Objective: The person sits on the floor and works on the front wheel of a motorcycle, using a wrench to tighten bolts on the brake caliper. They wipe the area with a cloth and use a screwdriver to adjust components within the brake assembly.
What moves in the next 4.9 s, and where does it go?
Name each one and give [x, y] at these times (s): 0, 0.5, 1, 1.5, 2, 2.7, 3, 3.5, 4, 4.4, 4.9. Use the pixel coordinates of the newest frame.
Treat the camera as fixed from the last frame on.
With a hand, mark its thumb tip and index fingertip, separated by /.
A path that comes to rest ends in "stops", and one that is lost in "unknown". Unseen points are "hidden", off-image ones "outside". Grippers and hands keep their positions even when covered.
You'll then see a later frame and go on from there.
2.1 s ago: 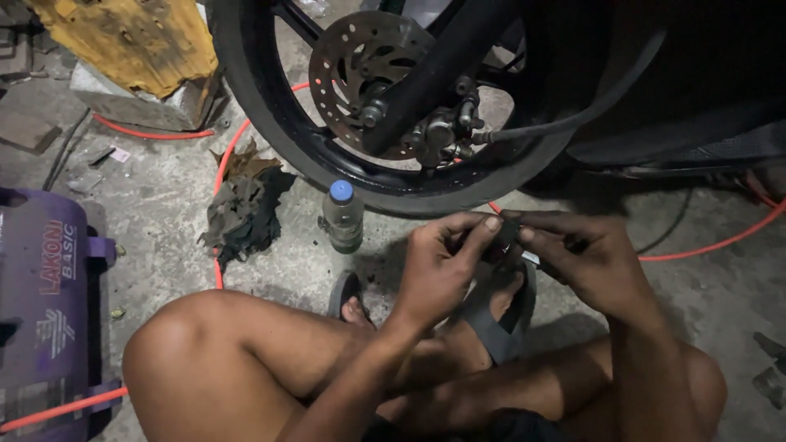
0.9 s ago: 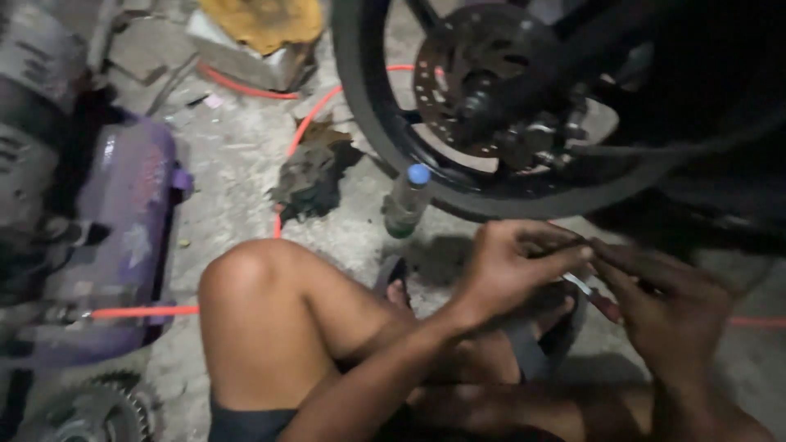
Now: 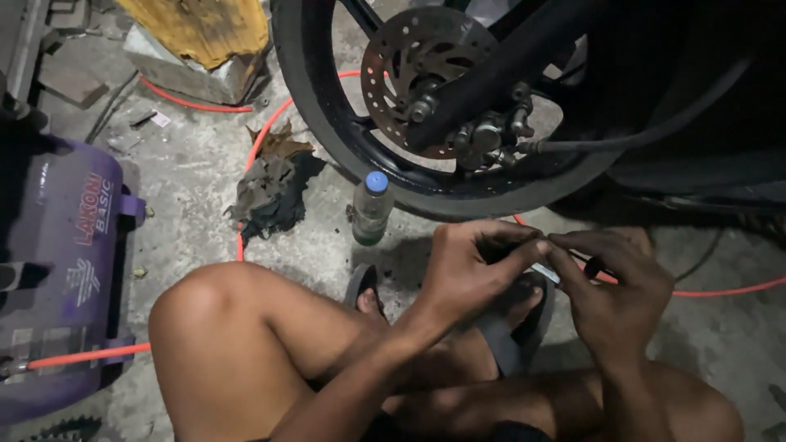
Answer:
small dark strip of abrasive cloth: [538, 239] [528, 233] [529, 234] [521, 220] [512, 212] [505, 205] [498, 198] [514, 170] [508, 160] [507, 167] [507, 153]
L-shaped metal hex wrench: hidden hidden hidden [531, 228] [526, 238] [529, 222] [512, 217] [513, 192] [492, 207] [485, 206] [487, 200]
left hand: [537, 247]/[536, 234] [523, 231]/[529, 224] [526, 234]/[527, 226] [519, 228]/[521, 214] [510, 225]/[511, 211] [513, 213]/[505, 205] [502, 204]/[499, 199] [514, 173]/[509, 174] [507, 166]/[509, 164] [501, 170]/[497, 164] [505, 148]/[506, 166]
right hand: [546, 251]/[559, 238] [541, 245]/[539, 251] [536, 239]/[537, 234] [542, 243]/[546, 230] [539, 253]/[534, 243] [531, 241]/[540, 228] [522, 235]/[513, 223] [521, 197]/[520, 184] [504, 169]/[500, 170] [508, 171]/[502, 172] [511, 159]/[506, 172]

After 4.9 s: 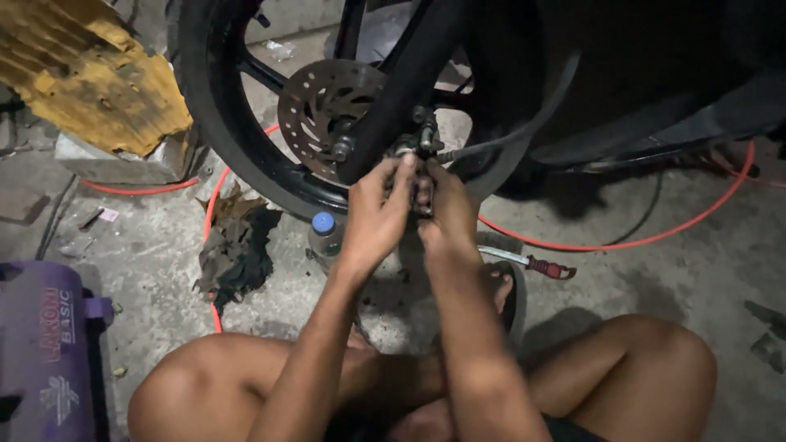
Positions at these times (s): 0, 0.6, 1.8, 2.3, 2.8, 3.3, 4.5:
small dark strip of abrasive cloth: [418, 160] [419, 168] [428, 160] [436, 166] [445, 214] [409, 198] [440, 194]
L-shaped metal hex wrench: [424, 203] [421, 202] [427, 206] [432, 211] [461, 241] [468, 248] hidden
left hand: [412, 158]/[423, 170] [416, 173]/[418, 173] [427, 162]/[440, 196] [431, 166]/[438, 191] [441, 224]/[436, 209] [412, 206]/[404, 194] [443, 227]/[435, 213]
right hand: [435, 159]/[434, 172] [425, 187]/[421, 199] [432, 194]/[417, 203] [439, 196]/[419, 225] [476, 263]/[469, 243] [474, 267]/[465, 263] [445, 153]/[441, 138]

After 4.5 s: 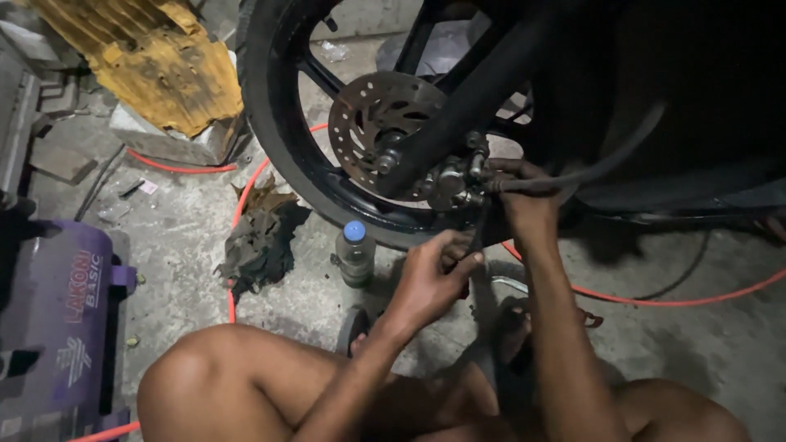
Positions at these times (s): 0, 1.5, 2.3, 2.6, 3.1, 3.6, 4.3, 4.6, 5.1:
small dark strip of abrasive cloth: [481, 223] [485, 223] [479, 231] [493, 209] [494, 195] [496, 193] [494, 197] [484, 191] [483, 198]
left hand: [481, 258]/[473, 242] [465, 255]/[460, 244] [478, 253]/[477, 230] [465, 204]/[468, 196] [490, 189]/[487, 194] [488, 194]/[486, 189] [485, 189]/[478, 196] [482, 191]/[472, 197] [475, 194]/[469, 204]
right hand: [492, 183]/[491, 167] [523, 186]/[528, 176] [494, 231]/[492, 217] [537, 187]/[535, 175] [496, 189]/[498, 168] [496, 190]/[503, 171] [517, 171]/[511, 169] [502, 176]/[496, 160] [498, 161]/[495, 159]

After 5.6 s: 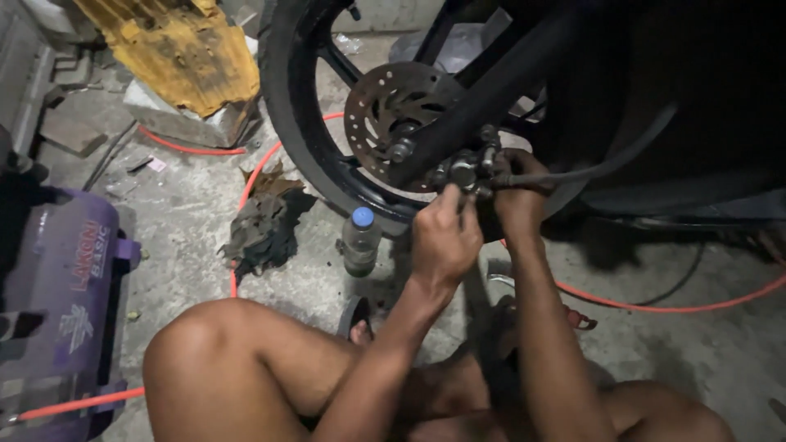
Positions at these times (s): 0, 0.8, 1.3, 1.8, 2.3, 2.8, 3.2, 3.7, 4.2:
small dark strip of abrasive cloth: [483, 206] [486, 207] [482, 199] [466, 201] [469, 204] [470, 211] [478, 207] stops
left hand: [473, 199]/[467, 211] [485, 220]/[476, 231] [474, 207]/[469, 206] [457, 198]/[450, 195] [454, 201]/[448, 204] [464, 228]/[458, 231] [476, 224]/[472, 227] [476, 219]/[471, 215] [474, 216]/[469, 213]

